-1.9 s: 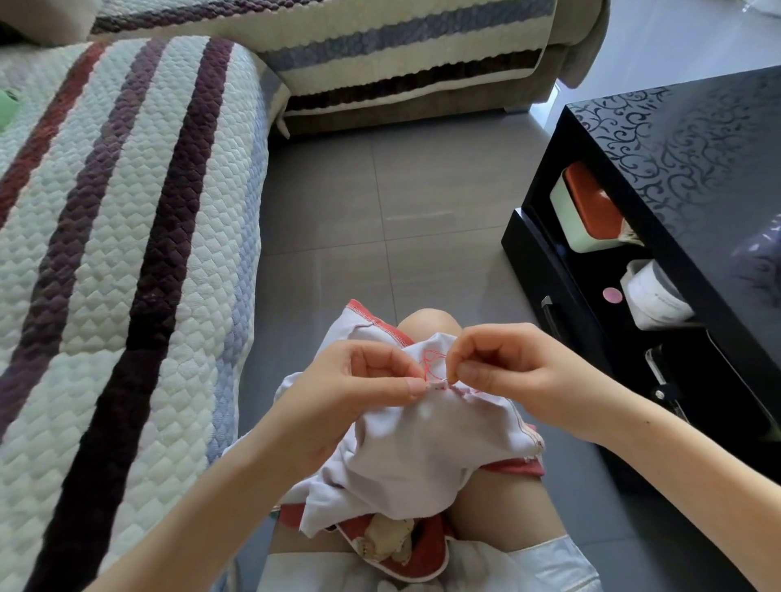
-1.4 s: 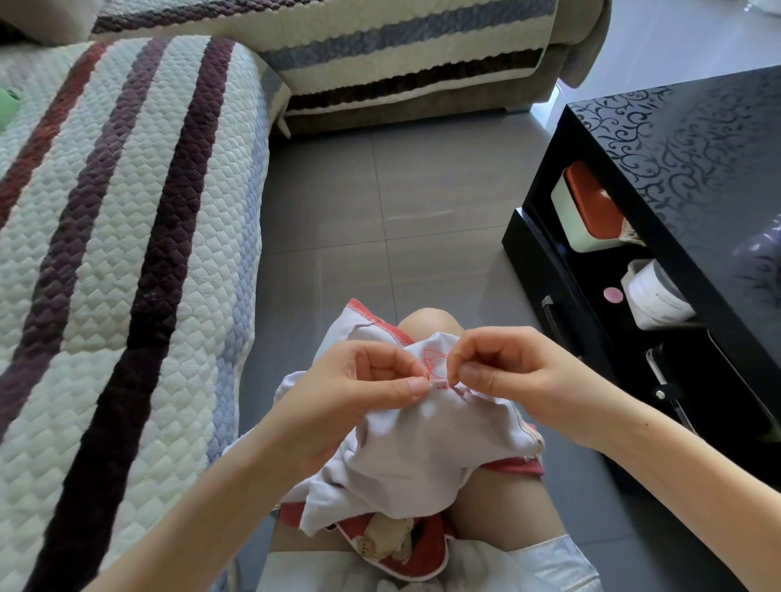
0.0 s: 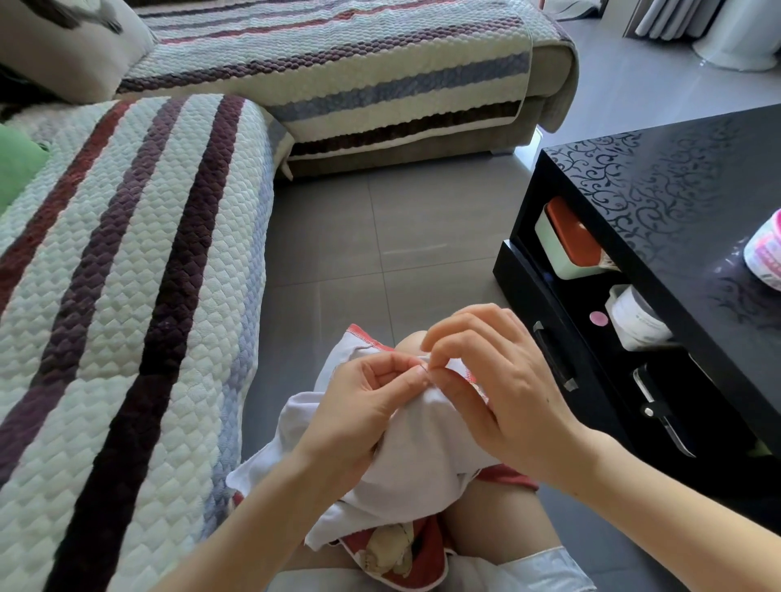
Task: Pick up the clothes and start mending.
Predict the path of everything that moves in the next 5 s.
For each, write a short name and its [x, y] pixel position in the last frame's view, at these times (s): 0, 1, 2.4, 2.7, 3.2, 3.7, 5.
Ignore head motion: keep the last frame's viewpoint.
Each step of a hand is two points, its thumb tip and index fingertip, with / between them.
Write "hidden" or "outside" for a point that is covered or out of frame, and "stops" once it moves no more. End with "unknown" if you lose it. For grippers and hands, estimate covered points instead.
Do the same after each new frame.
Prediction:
white and red garment: [409, 461] [409, 456] [409, 456] [409, 456] [409, 456] [426, 467] [414, 411]
sewing needle with red thread: [427, 364] [529, 241] [518, 237] [476, 189] [550, 135] [551, 220] [478, 353]
left hand: [433, 368]/[441, 372] [432, 349]/[407, 358] [437, 215]/[430, 213] [461, 78]/[493, 88] [410, 218]/[416, 236] [458, 419]/[443, 420] [386, 362]/[390, 338]
right hand: [428, 357]/[430, 357] [529, 260]/[516, 272] [497, 243]/[503, 262] [451, 209]/[439, 235] [545, 131]/[523, 126] [557, 222]/[547, 224] [476, 351]/[467, 343]

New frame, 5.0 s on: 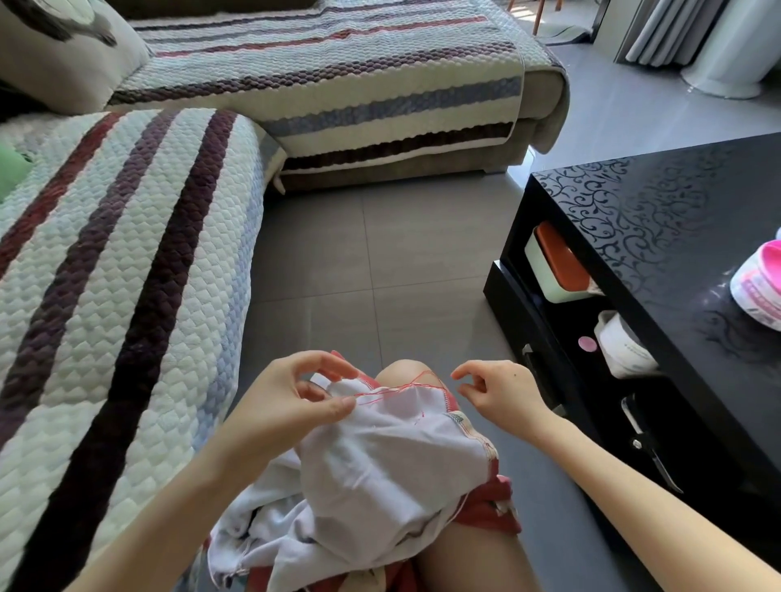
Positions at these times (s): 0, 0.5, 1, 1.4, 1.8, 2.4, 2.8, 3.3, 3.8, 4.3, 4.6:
white and red garment: [372, 482] [373, 483] [362, 495] [355, 501] [351, 500] [354, 509] [354, 530] [355, 530] [348, 538] [349, 524] [353, 517]
sewing needle with red thread: [461, 385] [467, 372] [526, 337] [385, 433] [405, 389] [431, 198] [475, 310] [403, 435] [395, 398] [394, 441] [392, 446]
left hand: [358, 404]/[364, 377] [359, 421]/[363, 373] [356, 455]/[371, 358] [363, 457]/[371, 354] [363, 440]/[336, 430] [397, 433]/[398, 439] [410, 458]/[406, 464] [413, 466]/[408, 469] [410, 478]/[403, 476] [385, 470]/[392, 473] [384, 462]/[392, 469]
right hand: [460, 382]/[451, 373] [467, 373]/[466, 379] [540, 337]/[542, 331] [383, 444]/[384, 434] [405, 395]/[413, 398] [422, 186]/[430, 191] [426, 266]/[425, 258] [391, 431]/[407, 445] [395, 388]/[404, 401] [414, 433]/[400, 450] [406, 433]/[393, 446]

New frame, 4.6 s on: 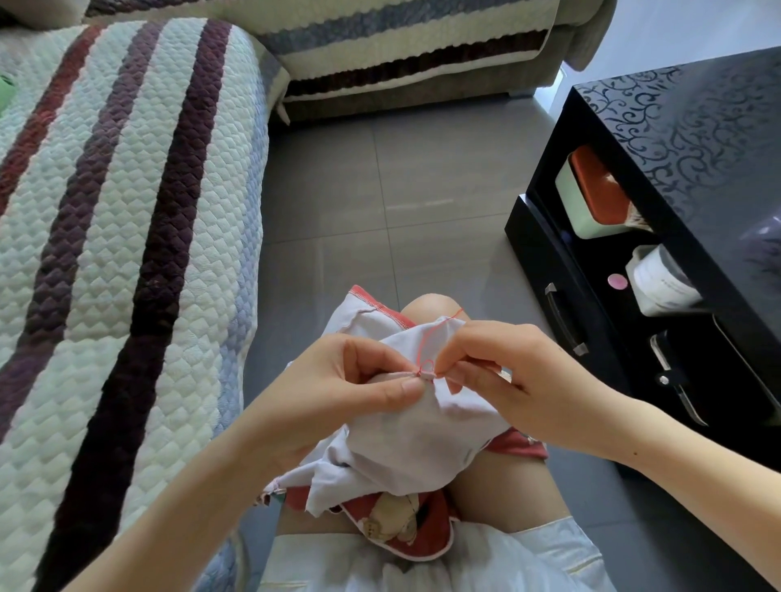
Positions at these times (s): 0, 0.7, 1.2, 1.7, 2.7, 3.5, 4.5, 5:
white and red garment: [409, 442] [408, 444] [405, 444] [408, 455] [407, 442] [417, 442] [433, 470] [409, 445]
sewing needle with red thread: [432, 375] [429, 379] [439, 374] [416, 350] [534, 247] [536, 138] [615, 143] [561, 272]
left hand: [428, 389]/[435, 397] [433, 398]/[438, 410] [435, 375]/[442, 383] [437, 353]/[438, 357] [420, 345]/[428, 347] [442, 52]/[431, 72] [473, 372]/[429, 389] [412, 333]/[408, 362]
right hand: [446, 363]/[435, 374] [434, 365]/[428, 381] [433, 380]/[438, 389] [418, 339]/[415, 339] [531, 247]/[519, 255] [527, 134]/[505, 154] [618, 108]/[579, 125] [577, 261]/[565, 262]

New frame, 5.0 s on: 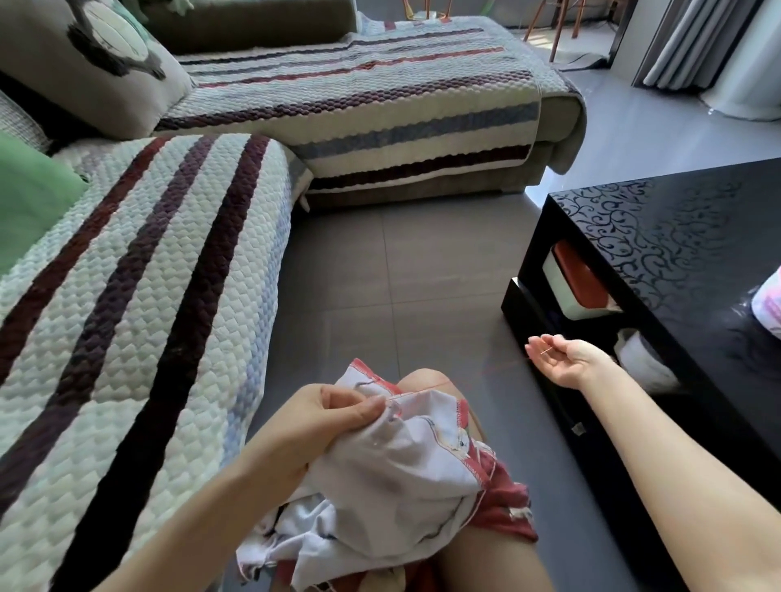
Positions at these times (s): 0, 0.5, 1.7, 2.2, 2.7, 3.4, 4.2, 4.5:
white and red garment: [384, 488] [395, 474] [378, 491] [370, 486] [380, 484] [383, 502] [379, 495] [377, 481]
sewing needle with red thread: [544, 352] [449, 374] [480, 302] [412, 403] [473, 302] [475, 235] [455, 314] [420, 389]
left hand: [399, 403]/[395, 429] [397, 407]/[402, 419] [407, 435]/[399, 451] [406, 414]/[413, 434] [377, 391]/[382, 424] [419, 449]/[402, 446] [407, 451]/[396, 449] [389, 434]/[398, 432]
right hand: [558, 342]/[546, 343] [444, 371]/[439, 375] [446, 302]/[441, 289] [416, 404]/[422, 415] [482, 295]/[477, 306] [474, 231]/[469, 241] [443, 307]/[451, 301] [425, 379]/[426, 393]

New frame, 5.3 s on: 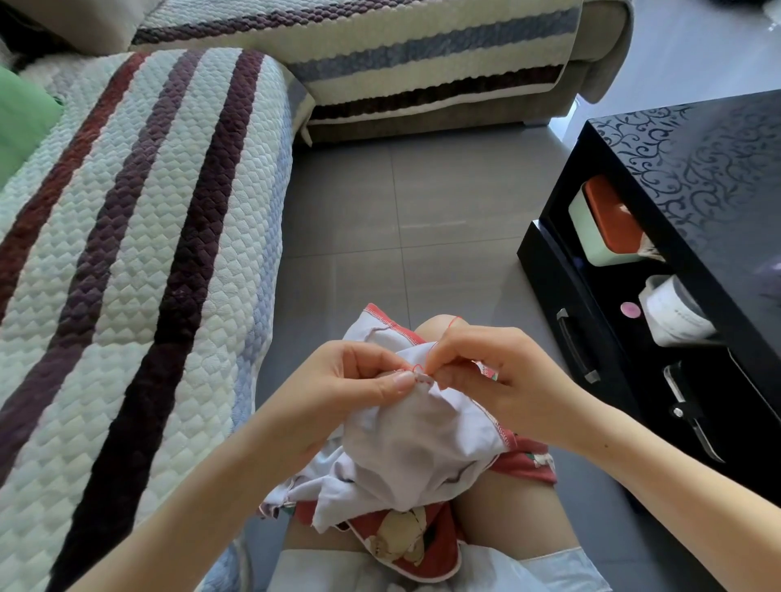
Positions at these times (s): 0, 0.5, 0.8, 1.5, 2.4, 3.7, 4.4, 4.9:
white and red garment: [409, 446] [408, 445] [409, 445] [415, 458] [413, 465] [402, 417] [402, 417] [422, 443]
sewing needle with red thread: [426, 373] [425, 374] [433, 373] [442, 361] [421, 354] [439, 94] outside [693, 67]
left hand: [417, 381]/[430, 390] [422, 380]/[436, 387] [427, 377]/[436, 387] [437, 374]/[446, 366] [427, 355]/[441, 356] outside [379, 29]/[373, 21] [495, 328]/[448, 360]
right hand: [432, 366]/[422, 378] [423, 365]/[418, 375] [440, 374]/[432, 369] [440, 367]/[428, 374] [422, 353]/[426, 355] [455, 142]/[438, 139] outside [657, 97]/[667, 95]

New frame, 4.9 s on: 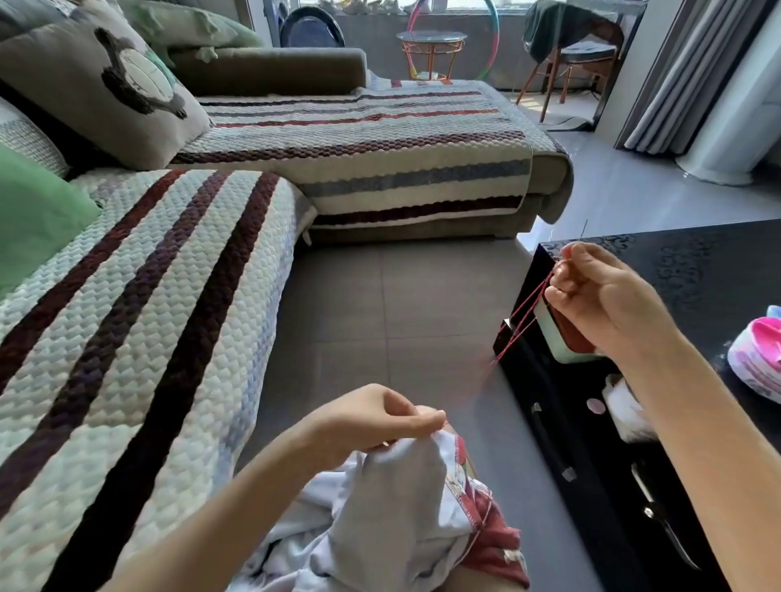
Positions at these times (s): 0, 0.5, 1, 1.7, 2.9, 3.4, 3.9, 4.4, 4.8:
white and red garment: [390, 513] [387, 501] [378, 494] [378, 497] [366, 516] [368, 522] [367, 520] [366, 511] [375, 523]
sewing needle with red thread: [581, 237] [560, 348] [448, 400] [538, 296] [414, 395] [468, 311] [476, 277] [391, 427] [456, 469]
left hand: [455, 418]/[419, 447] [381, 437]/[379, 435] [358, 423]/[360, 436] [383, 423]/[384, 439] [396, 461]/[389, 457] [392, 476]/[382, 471] [397, 481]/[383, 478] [400, 474]/[394, 459] [417, 494]/[414, 484]
right hand: [564, 250]/[565, 254] [553, 353]/[552, 351] [444, 402]/[438, 400] [515, 296]/[517, 302] [407, 395]/[416, 406] [427, 321]/[433, 329] [435, 296]/[443, 305] [384, 435]/[370, 418] [449, 513]/[474, 505]

